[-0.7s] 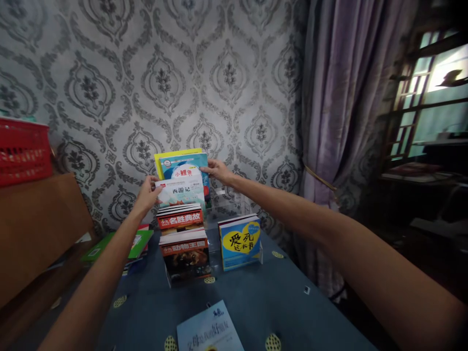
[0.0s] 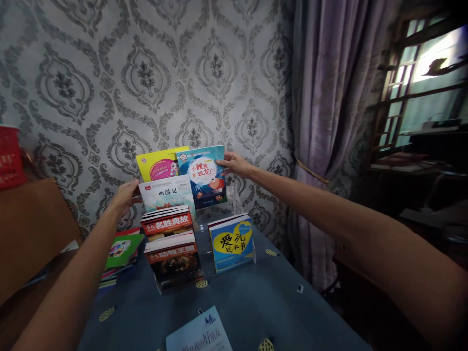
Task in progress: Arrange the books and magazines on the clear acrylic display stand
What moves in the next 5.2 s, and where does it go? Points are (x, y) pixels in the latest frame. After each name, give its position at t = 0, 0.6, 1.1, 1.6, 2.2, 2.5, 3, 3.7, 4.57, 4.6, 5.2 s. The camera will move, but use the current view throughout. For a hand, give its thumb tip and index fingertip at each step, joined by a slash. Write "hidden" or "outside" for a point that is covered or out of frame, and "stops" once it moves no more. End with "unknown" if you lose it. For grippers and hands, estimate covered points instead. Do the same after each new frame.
left hand: (144, 181)/(142, 186) (155, 195)/(154, 193) (155, 198)/(153, 194) (153, 200)/(153, 194) (154, 203)/(155, 196) (153, 202)/(154, 195) (150, 198)/(153, 194) (150, 202)/(154, 191) (151, 203)/(156, 194) (151, 203)/(156, 194) (139, 202)/(141, 197)
right hand: (214, 164)/(214, 160) (223, 161)/(223, 158) (221, 163)/(222, 160) (223, 162)/(224, 164) (232, 159)/(232, 163) (238, 158)/(239, 162) (192, 186)/(194, 183) (189, 172)/(188, 170) (184, 162)/(183, 159) (184, 162)/(183, 159) (175, 158)/(172, 146)

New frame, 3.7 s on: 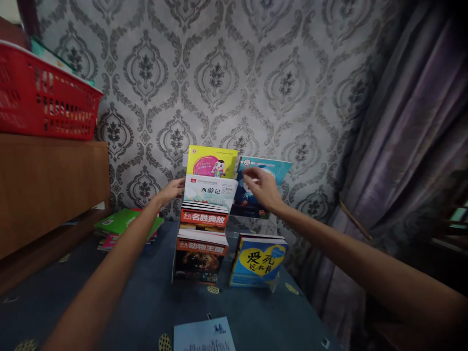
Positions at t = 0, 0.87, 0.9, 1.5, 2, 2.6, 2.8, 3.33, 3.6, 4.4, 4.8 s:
light blue book with girl on cover: (204, 340) (204, 340) (204, 340) (204, 340) (204, 340) (204, 340) (204, 340) (204, 340) outside outside outside
left hand: (193, 191)/(195, 182) (194, 193)/(196, 186) (193, 193)/(196, 186) (184, 188)/(183, 184) (191, 191)/(190, 196) (193, 193)/(192, 196) (193, 193)/(191, 196) (177, 282)/(179, 272) outside/(193, 322) outside/(181, 324) (181, 343)/(175, 320)
right hand: (243, 175)/(241, 173) (236, 164)/(234, 161) (236, 164)/(234, 161) (234, 157)/(233, 145) (232, 189)/(232, 179) (234, 190)/(229, 183) (233, 192)/(230, 182) (242, 273)/(230, 260) outside/(180, 337) outside outside

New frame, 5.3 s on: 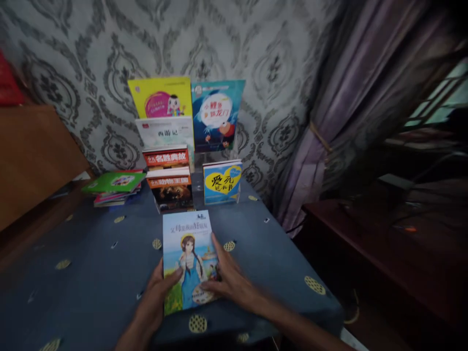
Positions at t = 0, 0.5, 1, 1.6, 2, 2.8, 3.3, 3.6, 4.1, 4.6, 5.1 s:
light blue book with girl on cover: (190, 259) (199, 221) (205, 215) (190, 222) (186, 221) (182, 222) (188, 196) (166, 135) (211, 130) (225, 135) (228, 148)
left hand: (187, 265)/(180, 248) (179, 213)/(181, 210) (188, 214)/(186, 205) (177, 225)/(182, 221) (177, 225)/(184, 222) (173, 223)/(182, 220) (179, 201)/(183, 200) (160, 147)/(158, 141) (200, 130)/(203, 127) (210, 127)/(214, 130) (209, 140)/(215, 146)
right hand: (200, 286)/(209, 233) (216, 237)/(204, 229) (225, 215)/(214, 215) (215, 174)/(214, 168) (214, 173)/(216, 171) (207, 173)/(202, 179) (209, 184)/(205, 185) (211, 151)/(206, 153) (220, 161)/(218, 166) (236, 152)/(236, 150) (240, 152)/(235, 159)

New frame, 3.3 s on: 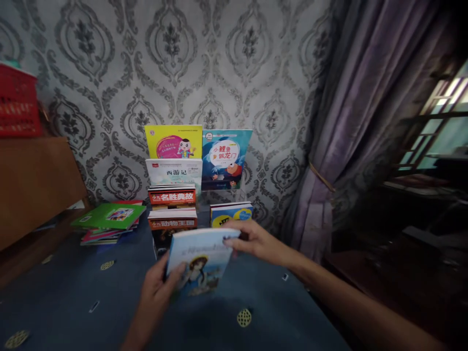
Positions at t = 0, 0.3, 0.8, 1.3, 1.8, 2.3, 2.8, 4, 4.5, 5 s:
light blue book with girl on cover: (200, 261) (181, 192) (224, 178) (235, 181) (236, 193) (233, 197) (231, 200) stops
left hand: (185, 261)/(187, 254) (172, 199)/(169, 189) (212, 176)/(214, 173) (222, 173)/(223, 174) (219, 184)/(223, 188) (216, 190)/(219, 196) (210, 196)/(212, 190) (209, 204)/(215, 205) (215, 202)/(218, 208) (217, 215)/(209, 205)
right hand: (223, 241)/(216, 238) (221, 197)/(214, 196) (229, 206)/(227, 210) (246, 197)/(244, 193) (250, 198)/(244, 203) (249, 198)/(241, 200) (252, 195)/(248, 204) (244, 198)/(244, 206) (250, 193)/(241, 202) (252, 193)/(241, 203)

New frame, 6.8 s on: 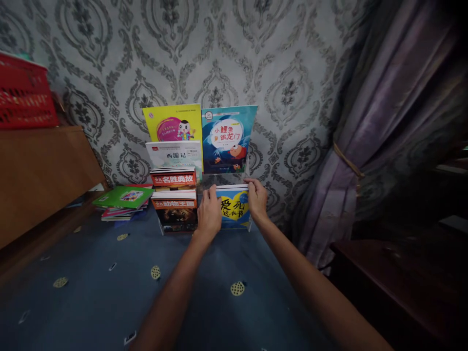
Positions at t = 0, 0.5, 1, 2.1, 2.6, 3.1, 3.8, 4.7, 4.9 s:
green Journey to the West book: (124, 197) (124, 197) (124, 197) (121, 199) (117, 213) (113, 266) (135, 281) (136, 291) (134, 306)
left hand: (218, 198)/(216, 186) (221, 219)/(218, 197) (163, 248)/(173, 241) (130, 212)/(136, 203) (125, 234)/(133, 222) (138, 290)/(146, 271) (125, 266)/(131, 249) (115, 261)/(119, 249) (118, 265)/(122, 251)
right hand: (250, 183)/(242, 181) (247, 184)/(242, 178) (179, 250)/(168, 245) (158, 270)/(153, 274) (159, 271)/(155, 273) (160, 262)/(154, 262) (118, 285)/(120, 261) (146, 273)/(149, 254) (143, 297)/(150, 269)

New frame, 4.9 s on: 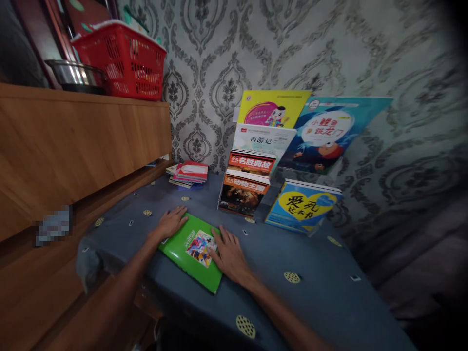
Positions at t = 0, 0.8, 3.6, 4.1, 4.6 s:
green Journey to the West book: (196, 251) (191, 285) (235, 234) (300, 225) (307, 242)
left hand: (186, 218)/(187, 209) (192, 227)/(195, 218) (190, 214)/(192, 219) unknown
right hand: (207, 247)/(211, 230) (200, 306)/(188, 277) (240, 230)/(227, 222) (268, 220)/(254, 216) (283, 240)/(267, 236)

